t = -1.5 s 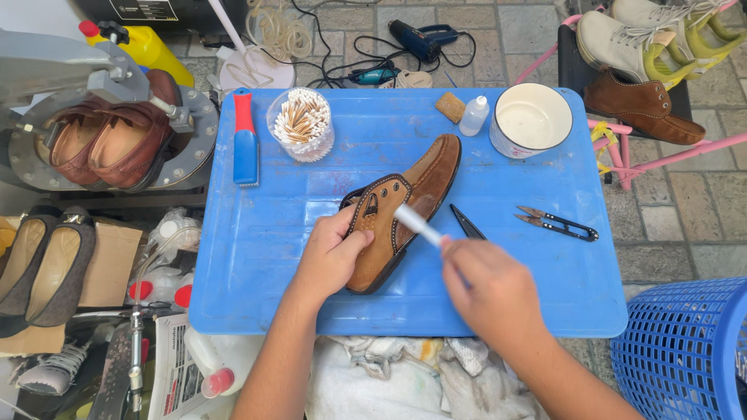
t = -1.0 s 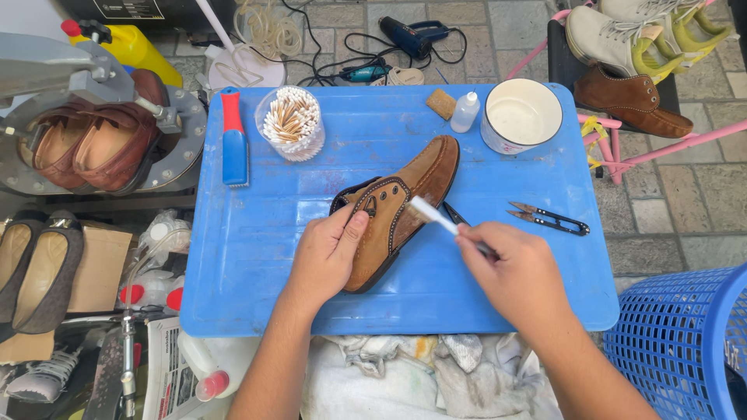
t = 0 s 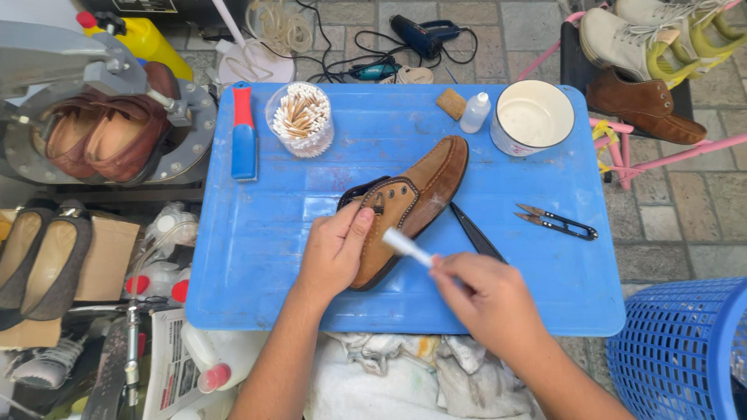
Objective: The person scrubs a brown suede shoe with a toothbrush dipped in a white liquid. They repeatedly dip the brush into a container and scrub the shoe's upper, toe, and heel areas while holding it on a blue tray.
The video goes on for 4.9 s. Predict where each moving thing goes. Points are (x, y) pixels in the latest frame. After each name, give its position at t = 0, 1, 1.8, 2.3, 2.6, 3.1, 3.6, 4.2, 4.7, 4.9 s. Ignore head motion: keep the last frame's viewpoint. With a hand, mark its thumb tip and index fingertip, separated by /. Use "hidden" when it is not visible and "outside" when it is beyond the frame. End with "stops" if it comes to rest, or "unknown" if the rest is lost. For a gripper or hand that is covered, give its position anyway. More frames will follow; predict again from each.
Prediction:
brown suede shoe: (403, 210) (403, 252) (407, 249) (394, 244) (393, 240) (389, 235) (392, 230) (395, 231) stops
white toothbrush: (423, 255) (561, 116) (554, 121) (555, 105) (546, 121) (547, 143) (513, 165) (445, 236) (469, 229) (462, 229)
left hand: (368, 209)/(370, 220) (427, 293)/(397, 252) (368, 259)/(405, 197) (348, 221)/(357, 186) (342, 231)/(340, 199) (341, 240)/(330, 207) (373, 263)/(363, 214) (382, 262)/(368, 229) (379, 257)/(376, 238) (380, 258)/(377, 240)
right hand: (438, 275)/(442, 270) (572, 132)/(576, 117) (573, 135)/(574, 109) (579, 111)/(571, 103) (569, 124)/(566, 124) (554, 167)/(552, 155) (523, 191)/(518, 175) (456, 264)/(456, 251) (479, 255)/(480, 237) (475, 257)/(476, 241)

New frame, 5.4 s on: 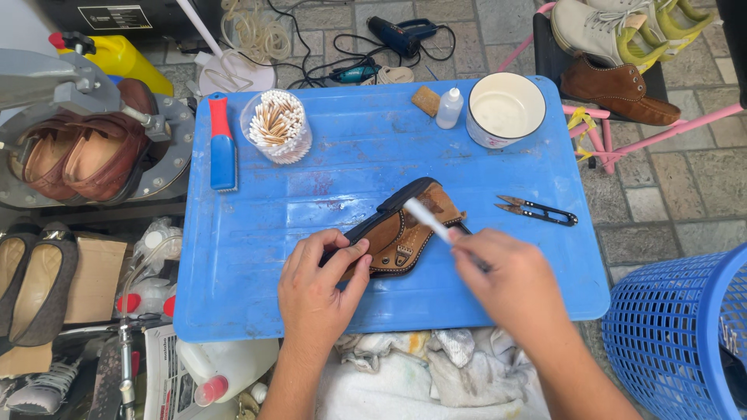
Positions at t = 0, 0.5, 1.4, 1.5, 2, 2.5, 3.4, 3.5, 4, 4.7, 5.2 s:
white toothbrush: (440, 229) (528, 114) (467, 216) (469, 212) (432, 244) (457, 220) (534, 123) (504, 167) (452, 224) (441, 222) (446, 219)
left hand: (366, 259)/(363, 246) (374, 263)/(363, 250) (374, 267)/(368, 260) (374, 266)/(367, 260) (374, 263)/(368, 258) (375, 265)/(369, 261) (374, 270)/(370, 260) (373, 266)/(370, 258) (373, 267)/(369, 259) (364, 249)/(358, 231) (361, 244)/(355, 231)
right hand: (457, 254)/(454, 235) (547, 126)/(539, 113) (485, 240)/(483, 229) (487, 237)/(486, 223) (456, 268)/(454, 254) (469, 247)/(469, 240) (546, 147)/(549, 126) (522, 193)/(518, 171) (469, 252)/(466, 240) (452, 248)/(453, 239) (452, 250)/(453, 246)

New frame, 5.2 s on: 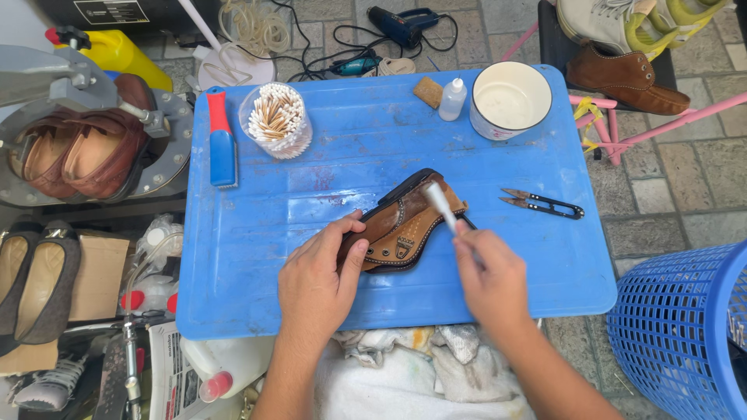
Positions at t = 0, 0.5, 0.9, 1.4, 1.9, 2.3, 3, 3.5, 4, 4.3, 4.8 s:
brown suede shoe: (388, 228) (395, 227) (395, 227) (394, 229) (392, 228) (387, 227) (369, 232) stops
white toothbrush: (448, 216) (468, 209) (471, 215) (468, 208) (471, 212) (535, 119) (523, 111) (524, 111) (519, 115) (522, 109) (520, 118)
left hand: (363, 240)/(357, 227) (366, 243)/(360, 231) (367, 243)/(360, 231) (368, 247)/(361, 232) (361, 236)/(356, 225) (362, 254)/(354, 225) (323, 312)/(324, 287) (341, 329)/(338, 313) (350, 350)/(346, 338) (377, 310)/(377, 272) (371, 264)/(378, 256)
right hand: (454, 247)/(455, 242) (474, 233)/(474, 220) (479, 239)/(479, 228) (479, 232)/(479, 217) (483, 235)/(485, 221) (547, 132)/(546, 116) (549, 119)/(531, 111) (545, 128)/(534, 117) (535, 125)/(535, 115) (536, 129)/(533, 112) (536, 128)/(532, 121)

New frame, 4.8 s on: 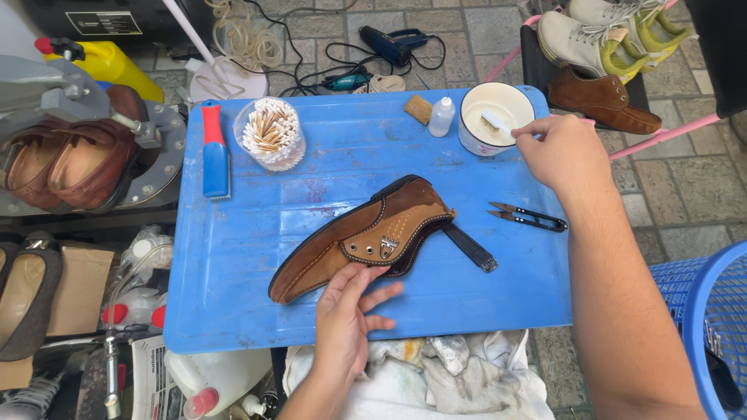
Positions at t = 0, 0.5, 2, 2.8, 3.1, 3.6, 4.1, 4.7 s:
white toothbrush: (505, 131) (509, 133) (437, 256) (524, 126) (503, 128) (436, 236) (447, 219) (468, 226)
left hand: (362, 273)/(369, 265) (363, 261)/(369, 270) (378, 273)/(380, 280) (381, 276)/(354, 264) (374, 275)/(352, 276) (369, 275)/(355, 279) stops
right hand: (521, 140)/(517, 134) (516, 139)/(523, 137) (457, 279)/(451, 260) (534, 142)/(531, 126) (517, 138)/(509, 129) (460, 250)/(448, 231) (464, 242)/(454, 228) (477, 248)/(478, 233)

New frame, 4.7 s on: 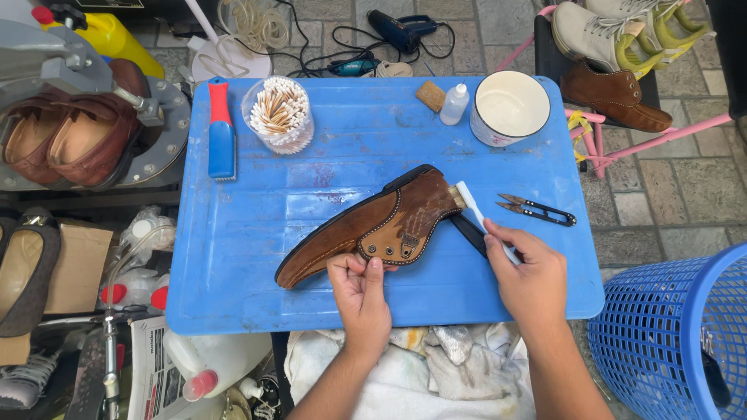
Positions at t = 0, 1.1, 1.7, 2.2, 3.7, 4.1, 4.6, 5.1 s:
white toothbrush: (480, 217) (472, 220) (468, 215) (445, 243) (432, 171) (436, 162) (506, 166) (532, 186)
left hand: (376, 263)/(363, 267) (376, 262)/(363, 265) (376, 261)/(359, 255) (378, 261)/(362, 255) (377, 262)/(362, 256) (379, 262)/(362, 256) (373, 260)/(358, 254) (409, 273)/(393, 278)
right hand: (488, 240)/(489, 224) (481, 243)/(481, 225) (476, 240)/(475, 221) (464, 261)/(460, 241) (437, 203)/(441, 200) (443, 185)/(444, 186) (488, 195)/(491, 203) (523, 218)/(549, 216)

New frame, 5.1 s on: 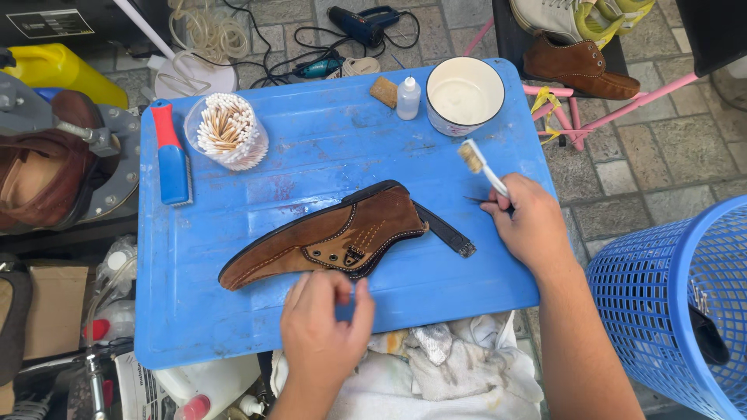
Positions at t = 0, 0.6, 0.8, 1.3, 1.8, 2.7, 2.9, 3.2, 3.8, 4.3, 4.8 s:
white toothbrush: (490, 175) (448, 155) (449, 158) (448, 164) (454, 170) (439, 173) (437, 174) (439, 172) (437, 173) (470, 162) (439, 173)
black thread snips: (495, 204) (448, 194) (447, 192) (447, 192) (449, 191) (442, 188) (441, 188) (439, 187) (437, 189) (448, 184) (438, 189)
left hand: (364, 280)/(347, 287) (403, 219)/(388, 186) unknown
right hand: (485, 208)/(509, 204) (428, 213)/(420, 188) (430, 213)/(422, 190) (427, 212)/(422, 189) (426, 209)/(421, 187) (427, 207)/(416, 184) (426, 206)/(416, 185) (426, 207)/(417, 185) (424, 205)/(417, 184) (429, 197)/(466, 203) (425, 202)/(420, 184)

